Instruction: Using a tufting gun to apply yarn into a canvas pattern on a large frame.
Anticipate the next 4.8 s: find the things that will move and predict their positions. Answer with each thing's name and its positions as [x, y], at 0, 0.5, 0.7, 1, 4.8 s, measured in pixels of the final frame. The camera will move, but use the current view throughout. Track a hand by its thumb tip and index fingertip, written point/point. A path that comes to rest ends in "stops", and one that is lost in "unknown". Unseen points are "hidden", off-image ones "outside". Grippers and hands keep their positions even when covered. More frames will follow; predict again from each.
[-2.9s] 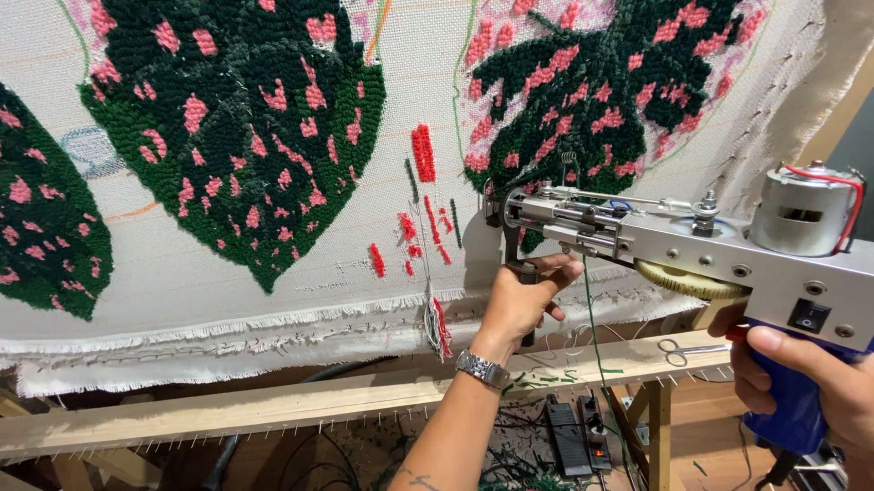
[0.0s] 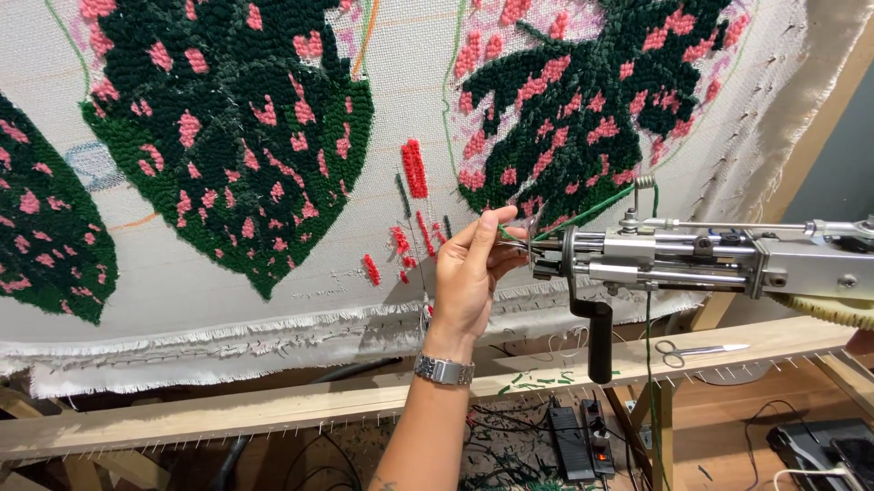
silver tufting gun with blue handle: hidden hidden [799, 241] [769, 252] [756, 251]
green yarn strand: [580, 215] [572, 196] [569, 189] [566, 183] hidden
left hand: [486, 219]/[512, 212] [541, 268]/[552, 261] [620, 298]/[626, 254] [621, 297]/[632, 271] [624, 282]/[625, 297]

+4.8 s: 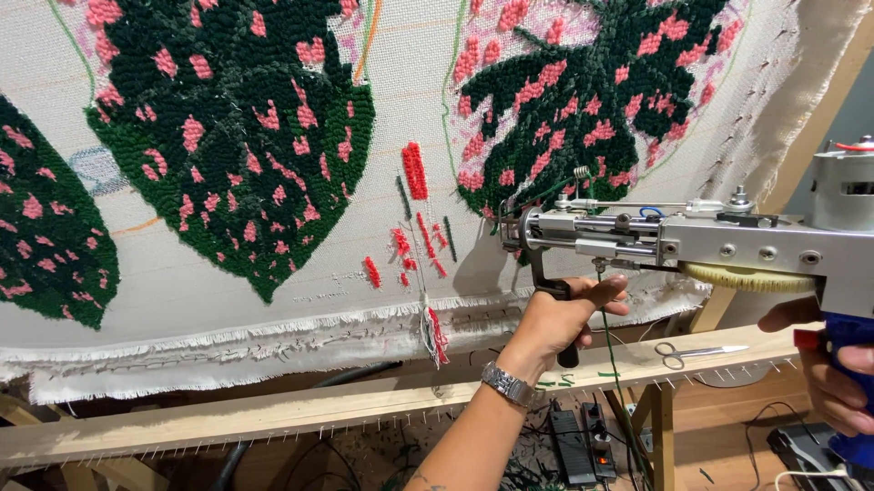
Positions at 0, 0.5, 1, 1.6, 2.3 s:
green yarn strand: hidden hidden [548, 190] [577, 312] hidden
left hand: [621, 281]/[622, 296] [620, 286]/[625, 294] [614, 279]/[616, 295] [586, 265]/[587, 283] [585, 266]/[586, 270]

